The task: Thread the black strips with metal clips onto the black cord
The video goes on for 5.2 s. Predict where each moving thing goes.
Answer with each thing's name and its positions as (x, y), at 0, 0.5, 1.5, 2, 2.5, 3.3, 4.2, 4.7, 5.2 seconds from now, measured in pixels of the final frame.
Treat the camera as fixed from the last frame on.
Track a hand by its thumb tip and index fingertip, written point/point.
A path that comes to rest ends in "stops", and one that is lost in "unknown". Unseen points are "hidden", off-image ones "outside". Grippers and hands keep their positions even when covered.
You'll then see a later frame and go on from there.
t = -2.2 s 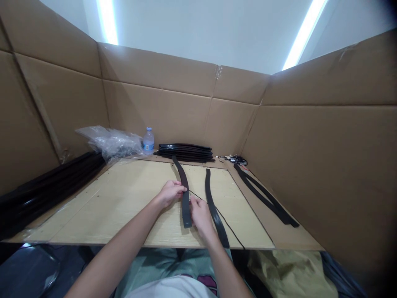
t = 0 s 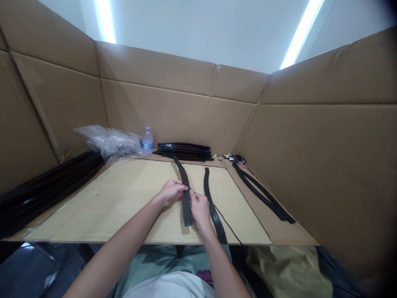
curved black plastic strip: (186, 187) (185, 186) (186, 175) (196, 169) (192, 183) (158, 213) (156, 214) stops
utility knife: (193, 196) (194, 195) (200, 177) (213, 176) (207, 181) (186, 203) (191, 220) stops
left hand: (189, 189)/(184, 186) (188, 188)/(183, 185) (185, 186)/(184, 183) (159, 182)/(160, 173) (167, 194)/(169, 176) (175, 221)/(176, 212) stops
right hand: (192, 190)/(190, 204) (193, 190)/(192, 202) (192, 176)/(197, 180) (204, 173)/(210, 178) (198, 183)/(204, 186) (176, 210)/(183, 209) (188, 220)/(191, 218) (186, 222)/(186, 215) (186, 222)/(184, 215)

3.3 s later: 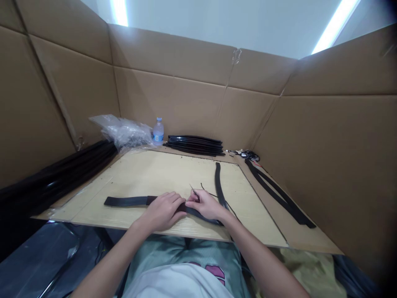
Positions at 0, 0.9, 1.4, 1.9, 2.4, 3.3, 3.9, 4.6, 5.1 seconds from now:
utility knife: (198, 197) (203, 214) (200, 212) (200, 213) (200, 213) (200, 214) (199, 214) (198, 210) (197, 210)
right hand: (188, 203)/(195, 203) (200, 214)/(202, 212) (198, 216)/(197, 209) (198, 216)/(196, 209) (199, 216)/(195, 209) (199, 216)/(195, 209) (199, 216)/(195, 208) (196, 213)/(194, 211) (194, 213)/(194, 211)

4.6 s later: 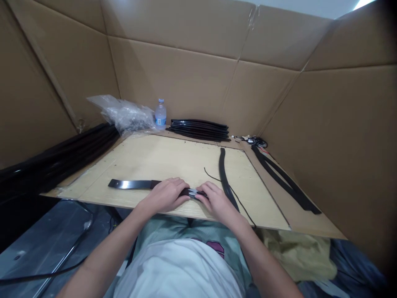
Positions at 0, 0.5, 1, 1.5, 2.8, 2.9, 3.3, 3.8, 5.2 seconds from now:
right hand: (198, 196)/(197, 194) (196, 196)/(197, 194) (202, 197)/(200, 194) (198, 196)/(198, 194) (208, 199)/(200, 193) (207, 200)/(200, 193) (206, 200)/(196, 193) (213, 200)/(203, 191) (211, 201)/(202, 194)

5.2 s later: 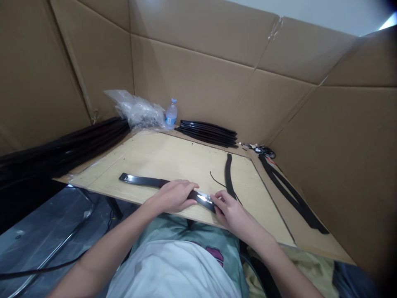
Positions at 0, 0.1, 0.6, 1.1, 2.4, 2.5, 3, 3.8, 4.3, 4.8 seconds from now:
left hand: (196, 202)/(198, 188) (196, 201)/(198, 188) (197, 203)/(199, 189) (196, 203)/(199, 188) (192, 201)/(196, 192) (191, 202)/(193, 192) stops

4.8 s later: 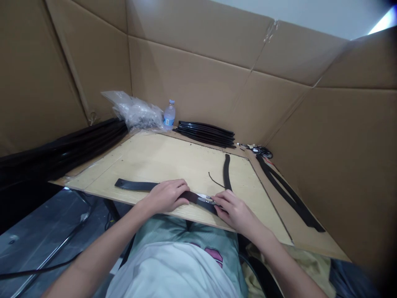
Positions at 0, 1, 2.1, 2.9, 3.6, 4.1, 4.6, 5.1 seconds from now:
utility knife: (212, 200) (213, 204) (234, 206) (215, 208) (214, 211) (216, 211) stops
left hand: (190, 202)/(190, 193) (188, 202)/(188, 194) (186, 199)/(198, 195) (195, 204)/(196, 194) (196, 199)/(195, 197) (196, 210)/(197, 198) (196, 207)/(195, 197) (189, 201)/(196, 196)
right hand: (217, 206)/(209, 200) (218, 208)/(211, 203) (239, 211)/(233, 205) (218, 213)/(212, 205) (217, 215)/(210, 208) (219, 216)/(212, 209) (222, 218)/(216, 209) (222, 217)/(216, 208)

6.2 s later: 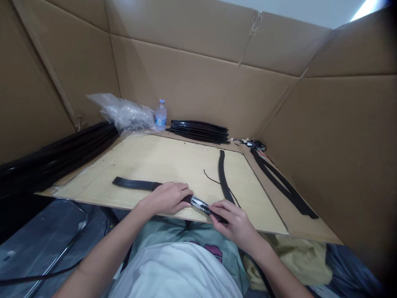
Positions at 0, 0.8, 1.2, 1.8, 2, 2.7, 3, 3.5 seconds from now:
utility knife: (210, 211) (210, 211) (210, 211) (210, 211) (210, 211) (207, 207) (207, 206) (204, 201)
right hand: (214, 217)/(207, 209) (215, 218)/(208, 209) (215, 217)/(208, 209) (215, 217)/(208, 209) (215, 217)/(208, 209) (214, 214)/(205, 208) (214, 213)/(204, 207) (212, 207)/(201, 202)

